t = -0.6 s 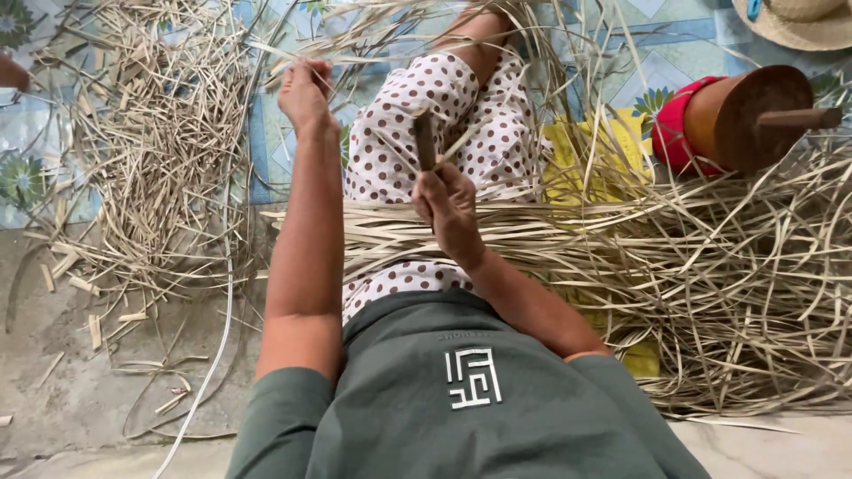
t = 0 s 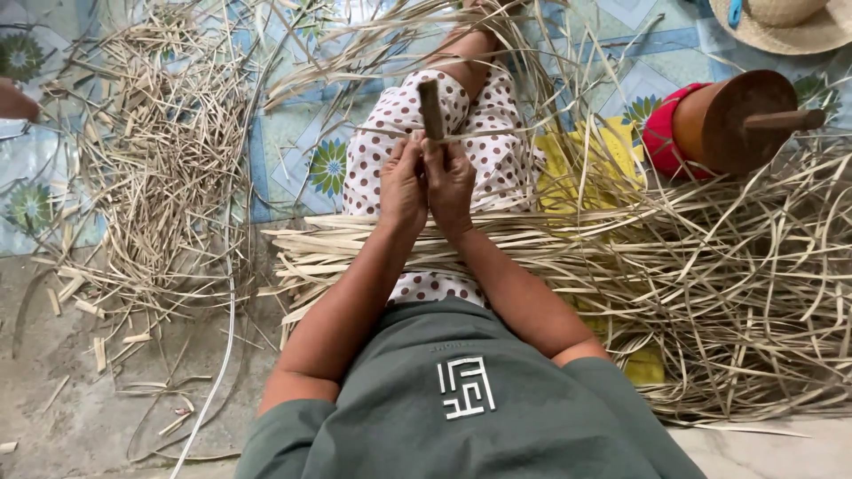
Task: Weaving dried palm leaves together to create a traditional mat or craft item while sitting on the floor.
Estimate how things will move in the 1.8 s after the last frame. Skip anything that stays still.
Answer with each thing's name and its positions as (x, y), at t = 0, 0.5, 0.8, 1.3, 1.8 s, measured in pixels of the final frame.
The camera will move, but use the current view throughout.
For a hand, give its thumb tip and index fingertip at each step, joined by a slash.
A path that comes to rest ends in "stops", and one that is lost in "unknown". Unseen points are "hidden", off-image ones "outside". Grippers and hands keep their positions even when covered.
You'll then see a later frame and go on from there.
dark metal knife blade: (433, 128) (422, 156) (450, 125) (416, 148) (440, 132)
thin dried palm leaf strip: (433, 138) (386, 156) (413, 130) (393, 153) (462, 142)
left hand: (376, 123)/(401, 119) (295, 98)/(310, 107) (285, 111)/(332, 99) (355, 120)/(371, 133) (309, 115)/(357, 102)
right hand: (423, 141)/(420, 158) (424, 172)/(422, 197) (451, 138)/(441, 163) (419, 160)/(416, 186) (439, 145)/(434, 171)

